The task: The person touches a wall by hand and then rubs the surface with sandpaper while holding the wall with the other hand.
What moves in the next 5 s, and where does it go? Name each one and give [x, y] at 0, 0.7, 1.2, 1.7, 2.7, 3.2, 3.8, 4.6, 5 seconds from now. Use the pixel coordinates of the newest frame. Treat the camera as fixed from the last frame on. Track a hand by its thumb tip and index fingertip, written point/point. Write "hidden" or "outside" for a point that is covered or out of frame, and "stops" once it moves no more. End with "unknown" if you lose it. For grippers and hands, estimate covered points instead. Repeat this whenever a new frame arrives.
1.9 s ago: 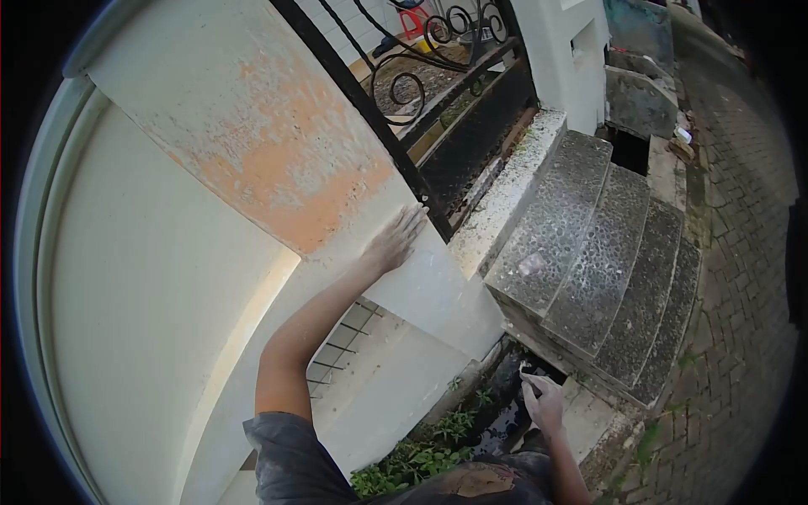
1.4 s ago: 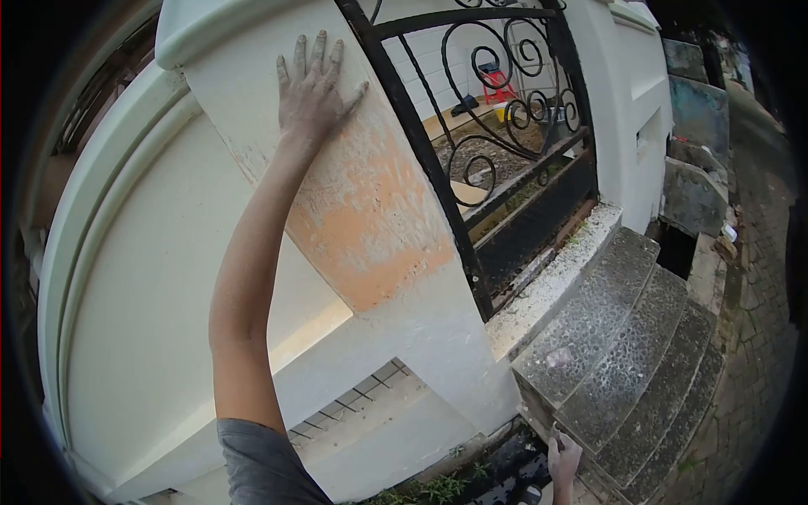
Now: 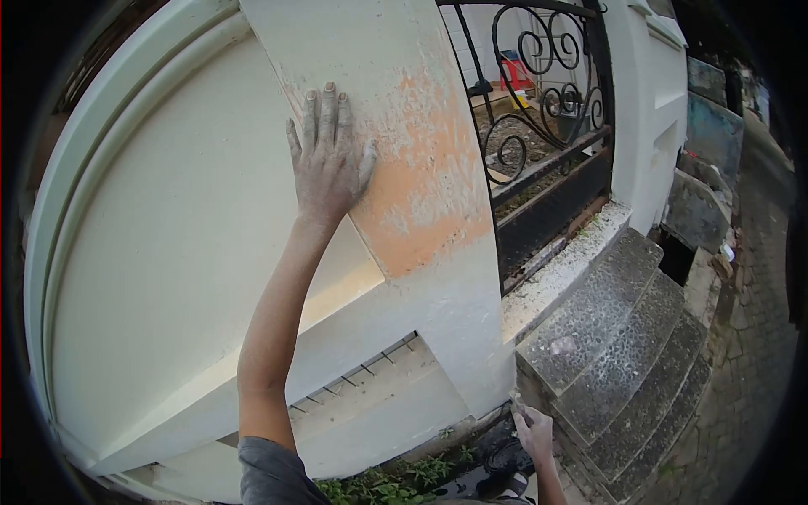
piece of sandpaper: [521, 409] [499, 280] [475, 252] [477, 252] [419, 295] [467, 262] [404, 309] stops
left hand: [368, 140]/[342, 95] [410, 222]/[406, 185] [414, 221]/[415, 190] [412, 224]/[414, 194] [407, 234]/[417, 196] [410, 231]/[422, 195] unknown
right hand: [518, 417]/[518, 409] [490, 282]/[493, 267] [461, 260]/[468, 246] [462, 261]/[464, 250] [422, 298]/[415, 288] [455, 271]/[452, 261] [404, 312]/[399, 304] [402, 323]/[396, 314] [402, 322]/[397, 316]

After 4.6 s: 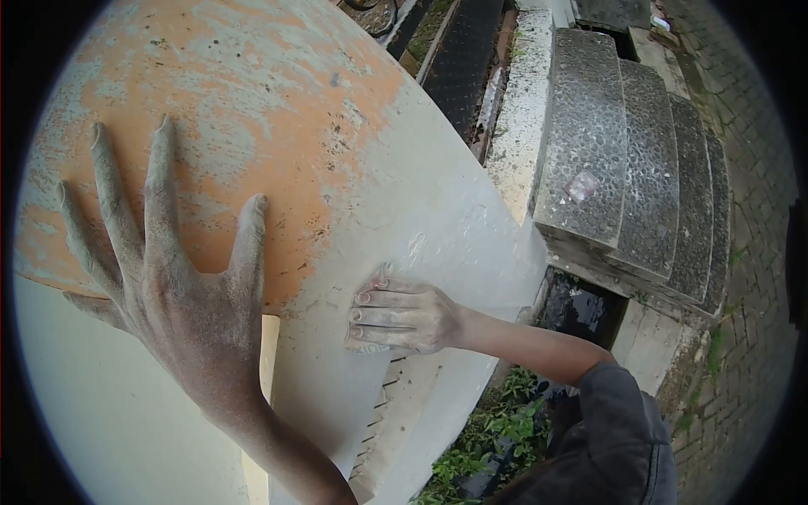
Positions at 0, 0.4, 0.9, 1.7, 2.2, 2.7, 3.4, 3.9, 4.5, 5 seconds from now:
piece of sandpaper: [370, 311] [371, 309] [431, 117] [410, 127] [358, 322] [394, 139] [343, 284] [367, 163] [365, 286] [420, 165]
right hand: [378, 335]/[358, 331] [377, 333]/[360, 333] [411, 147]/[399, 127] [391, 163]/[379, 138] [366, 351]/[344, 350] [391, 177]/[369, 156] [344, 314]/[323, 305] [336, 243]/[312, 219] [366, 311]/[341, 306] [402, 197]/[390, 174]

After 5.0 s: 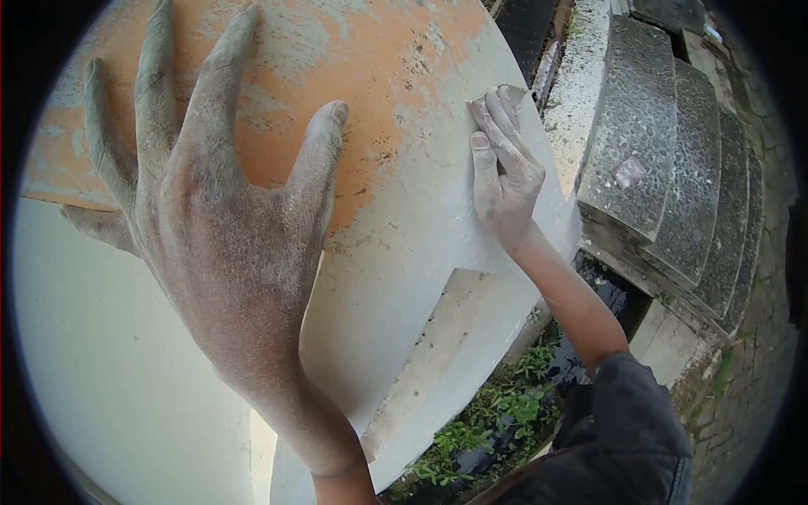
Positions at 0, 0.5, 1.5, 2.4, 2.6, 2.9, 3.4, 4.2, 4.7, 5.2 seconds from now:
piece of sandpaper: [496, 107] [391, 308] [500, 116] [395, 301] [499, 99] [450, 157] [397, 165] [404, 197] [393, 279] [469, 136]
right hand: [472, 139]/[464, 111] [394, 341]/[373, 338] [465, 176]/[455, 154] [405, 289]/[382, 294] [451, 172]/[437, 159] [432, 190]/[413, 172] [361, 243]/[328, 227] [388, 248]/[366, 231] [407, 296]/[383, 287] [455, 162]/[437, 148]

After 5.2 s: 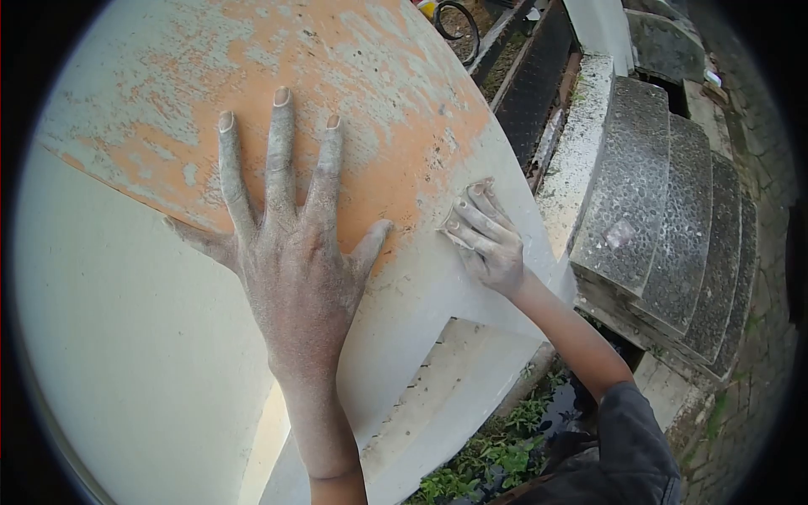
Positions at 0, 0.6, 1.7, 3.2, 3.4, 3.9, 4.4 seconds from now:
piece of sandpaper: [468, 213] [416, 314] [450, 233] [445, 255] [507, 153] [446, 251] [496, 166]
right hand: [457, 232]/[444, 222] [417, 337]/[397, 333] [434, 256]/[423, 239] [438, 279]/[426, 268] [489, 176]/[484, 163] [442, 257]/[432, 242] [481, 189]/[477, 171]

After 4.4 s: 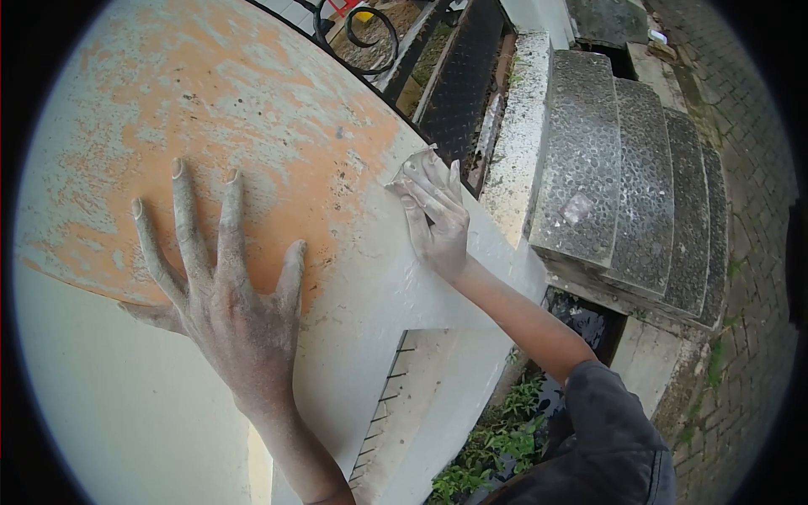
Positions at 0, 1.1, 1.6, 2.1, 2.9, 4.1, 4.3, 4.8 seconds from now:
piece of sandpaper: [415, 174] [413, 153] [377, 239] [401, 175] [426, 149] [402, 208] [409, 192] [404, 188]
right hand: [404, 201]/[396, 183] [391, 199]/[385, 180] [373, 259]/[361, 242] [393, 204]/[385, 183] [407, 194]/[403, 172] [393, 254]/[383, 234] [404, 216]/[393, 198] [387, 227]/[379, 213]

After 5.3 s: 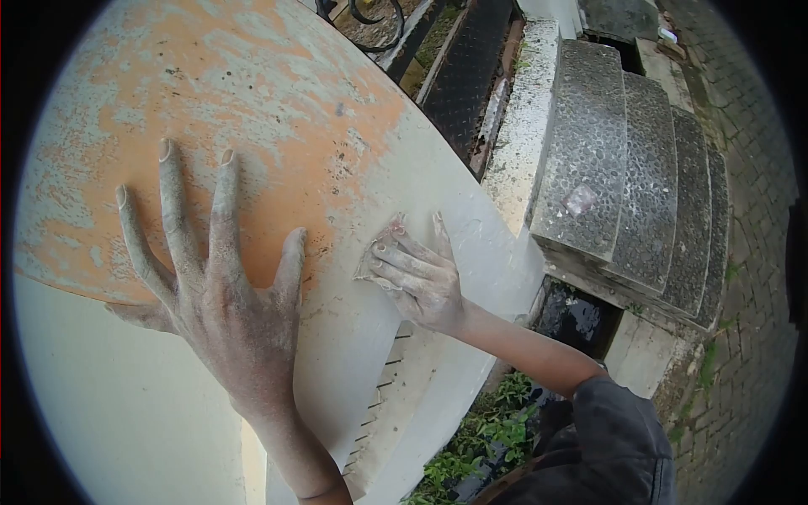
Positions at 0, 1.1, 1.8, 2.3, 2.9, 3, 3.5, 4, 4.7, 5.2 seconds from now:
piece of sandpaper: [384, 251] [390, 202] [407, 192] [409, 190] [412, 191] [413, 186] [423, 170] [404, 194] [383, 194] [403, 196]
right hand: [383, 279]/[370, 263] [379, 230]/[390, 218] [400, 224]/[403, 213] [406, 217]/[408, 206] [393, 217]/[392, 206] [396, 214]/[396, 200] [420, 188]/[425, 170] [392, 200]/[394, 181] [383, 208]/[394, 187] [391, 202]/[397, 193]

